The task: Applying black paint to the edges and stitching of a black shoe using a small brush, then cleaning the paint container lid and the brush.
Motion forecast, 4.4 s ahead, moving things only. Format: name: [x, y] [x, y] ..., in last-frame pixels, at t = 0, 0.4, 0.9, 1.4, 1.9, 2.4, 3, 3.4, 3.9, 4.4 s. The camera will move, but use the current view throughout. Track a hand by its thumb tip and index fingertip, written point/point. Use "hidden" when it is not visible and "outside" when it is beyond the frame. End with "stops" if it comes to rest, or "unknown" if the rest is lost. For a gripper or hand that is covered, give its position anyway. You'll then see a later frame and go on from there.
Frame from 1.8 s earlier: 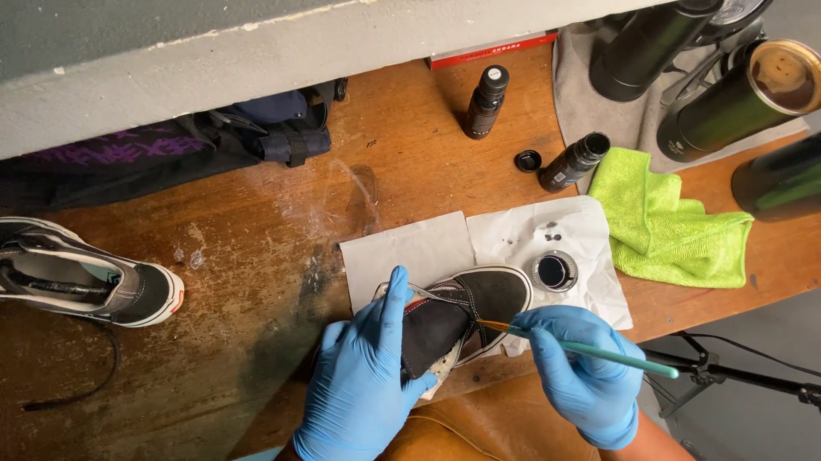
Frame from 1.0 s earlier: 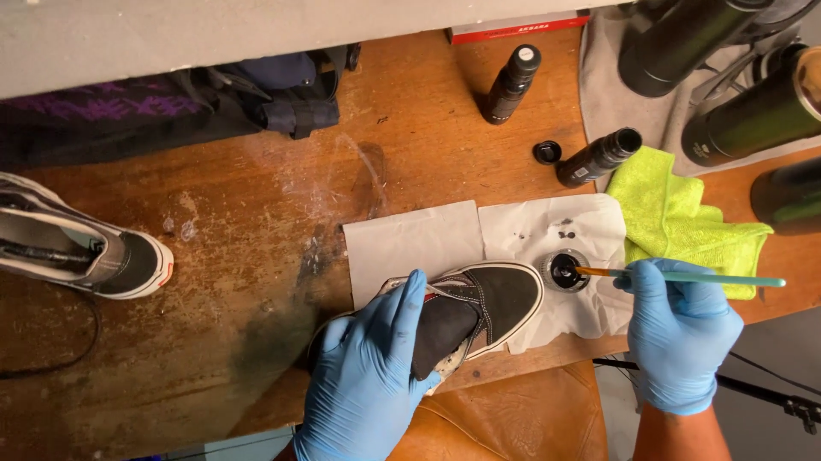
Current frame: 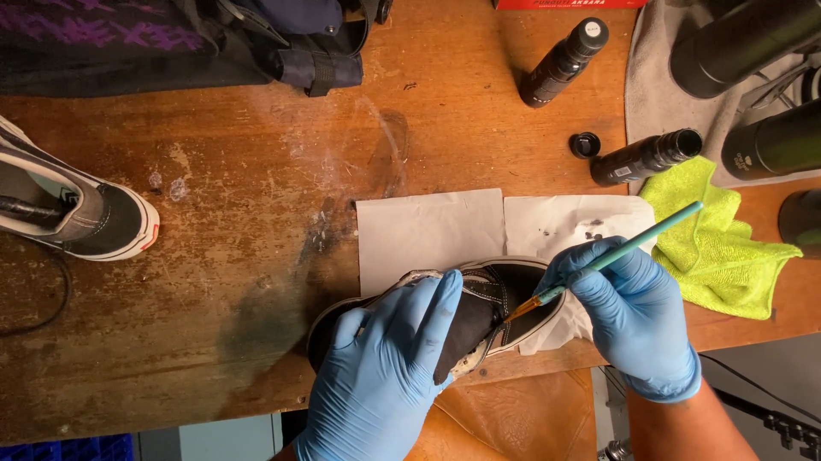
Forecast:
small teal-handled paintbrush: [599, 264] [599, 260] [614, 264] [613, 273] [640, 262] [620, 281] [616, 296] [591, 324] [648, 304] [646, 318]
left hand: [439, 352]/[452, 281] [428, 344]/[450, 279] [434, 355]/[444, 276] [443, 380]/[444, 275] [444, 377]/[440, 273] [444, 378]/[439, 282] [445, 374]/[439, 280] [446, 375]/[437, 278] [443, 377]/[435, 278] [441, 380]/[431, 275]
right hand: [573, 274]/[565, 265] [568, 272]/[560, 260] [581, 276]/[570, 268] [581, 285]/[568, 276] [606, 269]/[600, 259] [586, 288]/[572, 283] [585, 315]/[566, 311] [585, 338]/[550, 334] [624, 313]/[599, 308] [627, 325]/[603, 329]

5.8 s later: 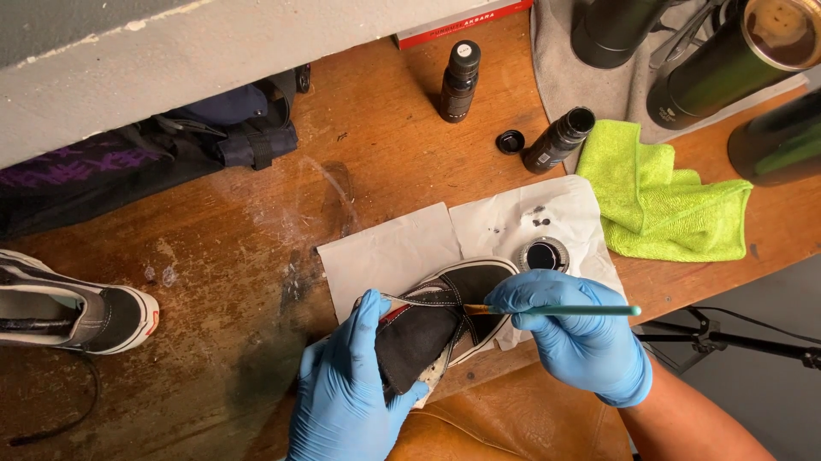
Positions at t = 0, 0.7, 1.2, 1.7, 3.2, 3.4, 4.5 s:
small teal-handled paintbrush: [549, 310] [563, 354] [518, 403] [515, 424] [677, 353] [681, 333] [675, 302]
left hand: [422, 392]/[369, 299] [424, 397]/[372, 314] [400, 384]/[383, 348] [396, 400]/[393, 356] [375, 383]/[355, 395] [391, 389]/[372, 376] [399, 406]/[384, 395]
right hand: [528, 321]/[511, 317] [531, 355]/[525, 352] [520, 423]/[496, 390] [528, 455]/[494, 410] [695, 344]/[696, 341] [654, 331]/[652, 323] [656, 288]/[658, 290]

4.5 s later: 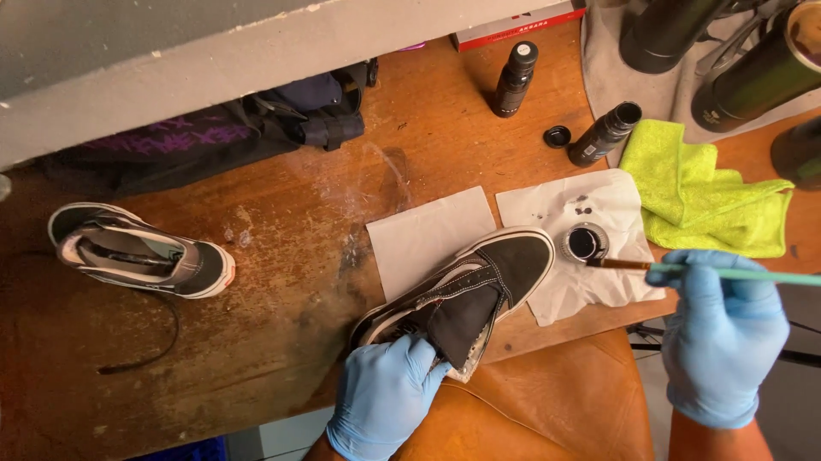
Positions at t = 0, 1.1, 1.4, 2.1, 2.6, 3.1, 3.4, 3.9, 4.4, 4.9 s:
small teal-handled paintbrush: [712, 271] [652, 305] [585, 325] [496, 386] [707, 279] [695, 245] [685, 303] [568, 378] [535, 375] [528, 370]
left hand: [447, 356]/[435, 345] [430, 368]/[429, 385] [432, 367]/[434, 378] [439, 373]/[442, 373] [426, 371]/[436, 377] [433, 368]/[440, 369] [431, 370]/[432, 378] [432, 364]/[433, 376] [442, 361]/[423, 386] [439, 361]/[422, 387]
right hand: [694, 260]/[696, 261] [648, 310]/[645, 297] [555, 325]/[553, 325] [499, 426]/[490, 398] [689, 259]/[679, 264] [660, 238]/[654, 238] [689, 285]/[689, 301] [544, 370]/[551, 365] [521, 371]/[529, 368] [513, 367]/[524, 359]

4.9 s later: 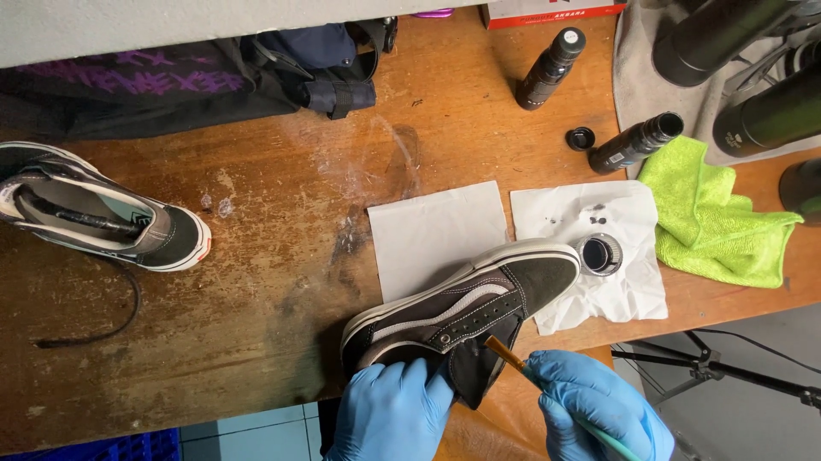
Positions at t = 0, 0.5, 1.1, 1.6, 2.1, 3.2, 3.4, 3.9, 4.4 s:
black sneaker with white stripe: [459, 316] [458, 314] [458, 316] [460, 315] [458, 315] [462, 311] [462, 304] [470, 299] [466, 291]
small teal-handled paintbrush: [559, 400] [569, 406] [571, 409] [645, 417] [578, 427] [692, 352] [753, 314] [732, 278] [714, 271]
left hand: [442, 370]/[421, 396] [428, 374]/[437, 379] [429, 376]/[435, 379] [436, 377]/[439, 377] [435, 379]/[432, 379] [445, 369]/[433, 360] [443, 354]/[434, 335] [437, 328]/[428, 332] [422, 287]/[434, 301]
right hand: [543, 395]/[554, 386] [560, 403]/[560, 392] [560, 406]/[562, 399] [591, 379]/[594, 385] [560, 423]/[570, 417] [655, 331]/[658, 333] [754, 301]/[735, 295] [708, 264]/[695, 274] [689, 260]/[679, 266]

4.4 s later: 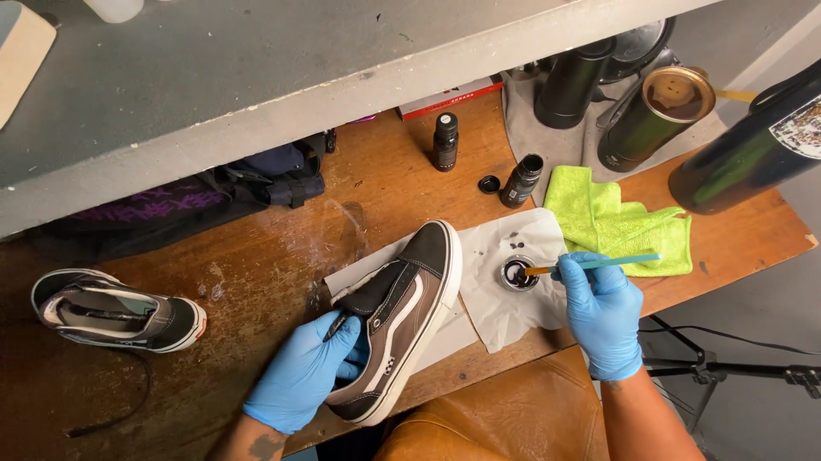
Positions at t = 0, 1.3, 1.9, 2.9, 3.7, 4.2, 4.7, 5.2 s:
small teal-handled paintbrush: [588, 265] [587, 275] [586, 276] [607, 270] [608, 274] [606, 274] [611, 275] [618, 278]
left hand: [357, 319]/[372, 330] [376, 337]/[383, 318] [376, 334]/[388, 330] [385, 344]/[397, 322] [389, 356]/[398, 342] [385, 354]/[399, 345] [398, 359]/[406, 342] [394, 354]/[407, 334]
right hand: [567, 260]/[564, 267] [561, 266]/[559, 270] [561, 267]/[557, 274] [587, 261]/[580, 269] [594, 266]/[583, 276] [590, 265]/[580, 276] [596, 265]/[586, 274] [601, 266]/[596, 270]

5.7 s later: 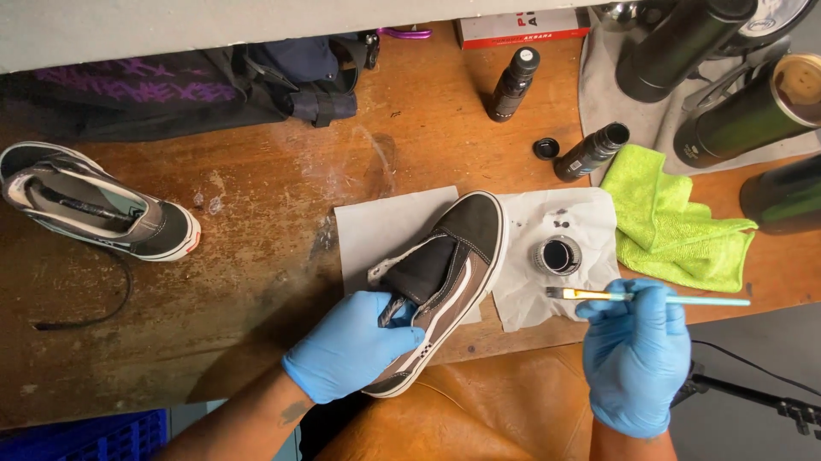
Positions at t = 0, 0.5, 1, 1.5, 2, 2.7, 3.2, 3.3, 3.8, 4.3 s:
small teal-handled paintbrush: [648, 298] [579, 319] [583, 315] [568, 320] [569, 307] stops
left hand: [419, 332]/[387, 338] [395, 338]/[362, 347] [399, 335]/[385, 347] [407, 342]/[389, 352] [413, 346]/[401, 347] [413, 348]/[412, 338] [416, 346]/[411, 339] [413, 347]/[410, 339] [416, 345]/[406, 343] [415, 349]/[401, 353]
right hand: [651, 287]/[636, 287] [565, 307]/[564, 308] [569, 306]/[573, 305] [545, 313]/[551, 309] [546, 301]/[549, 297] stops

